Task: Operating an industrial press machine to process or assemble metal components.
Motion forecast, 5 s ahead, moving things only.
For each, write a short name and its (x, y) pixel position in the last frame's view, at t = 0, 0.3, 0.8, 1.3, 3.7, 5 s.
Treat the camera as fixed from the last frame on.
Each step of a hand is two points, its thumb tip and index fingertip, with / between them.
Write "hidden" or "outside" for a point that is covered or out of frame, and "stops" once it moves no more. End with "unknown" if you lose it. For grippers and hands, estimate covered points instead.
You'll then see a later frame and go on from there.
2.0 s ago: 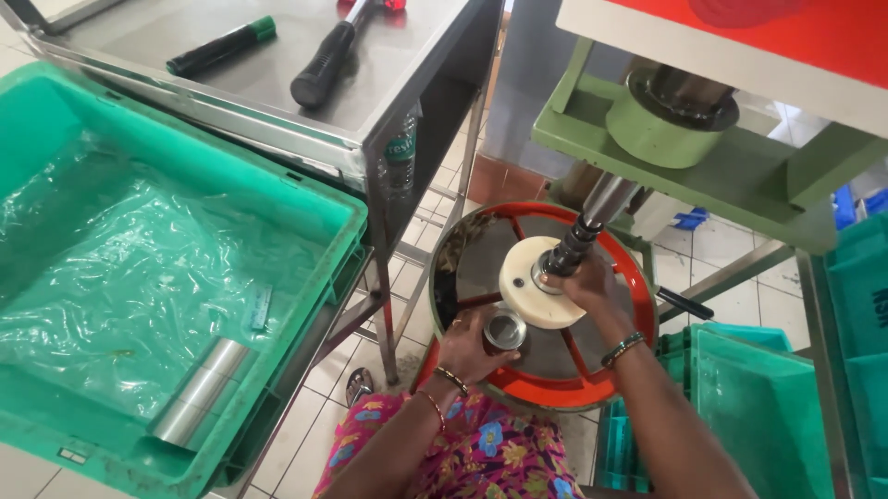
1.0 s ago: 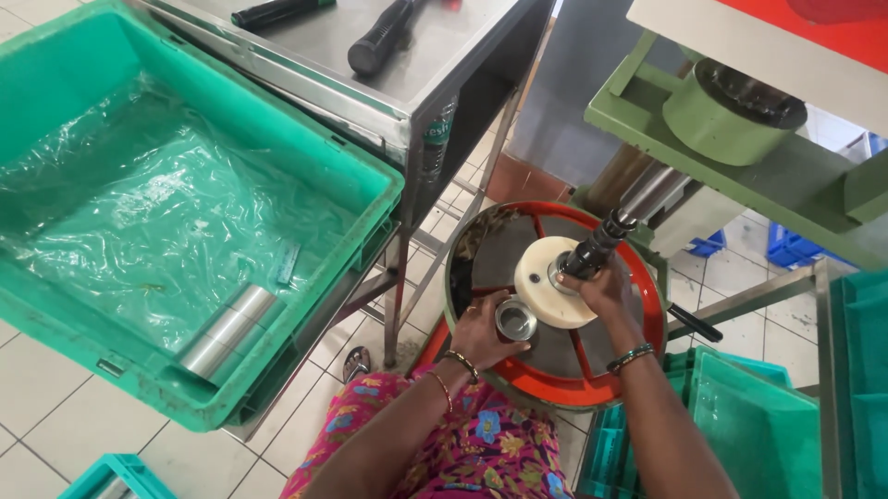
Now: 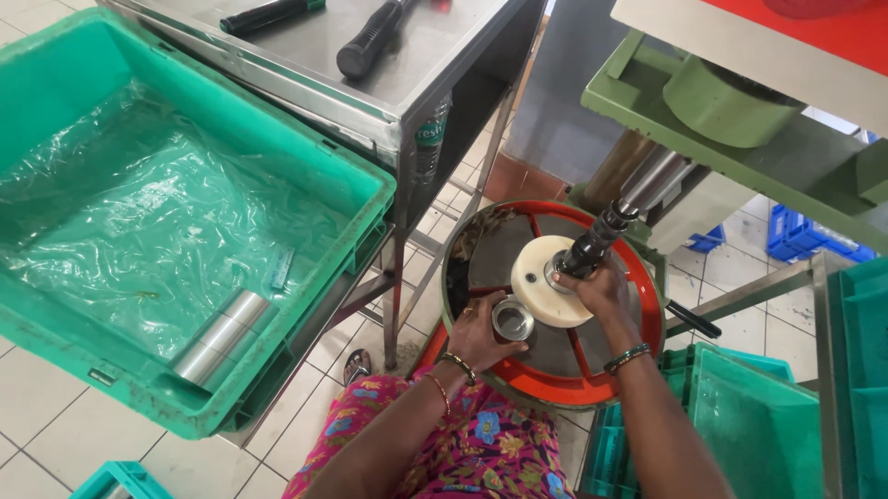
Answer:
shiny metal ring: (512, 320) (511, 321) (511, 325) (525, 293) (587, 272) (585, 281)
shiny metal ring: (562, 272) (561, 271) (561, 275) (581, 293) hidden hidden
shiny metal ring: (247, 308) (247, 308) (247, 308) (247, 308) (247, 308) (269, 308)
left hand: (523, 350)/(500, 293) (523, 350)/(500, 293) (520, 349)/(500, 294) (535, 319)/(513, 261) (559, 308)/(554, 261) (257, 342)/(276, 295)
right hand: (553, 280)/(582, 256) (550, 285)/(572, 264) (547, 292)/(579, 256) (562, 310)/(598, 279) (803, 302)/(810, 278) (575, 297)/(599, 264)

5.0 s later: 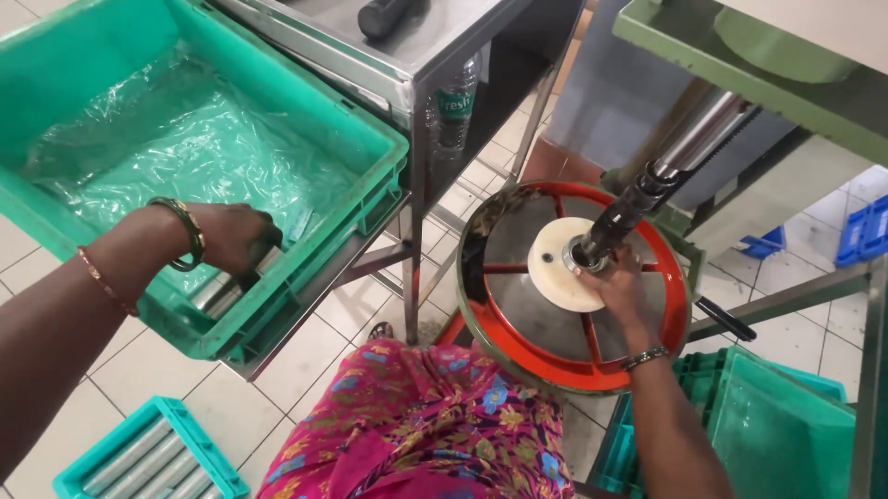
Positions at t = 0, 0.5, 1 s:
shiny metal ring: (266, 259) (230, 196) (503, 288)
left hand: (255, 290)/(276, 250) (230, 185)/(241, 199) (504, 277)/(504, 279)

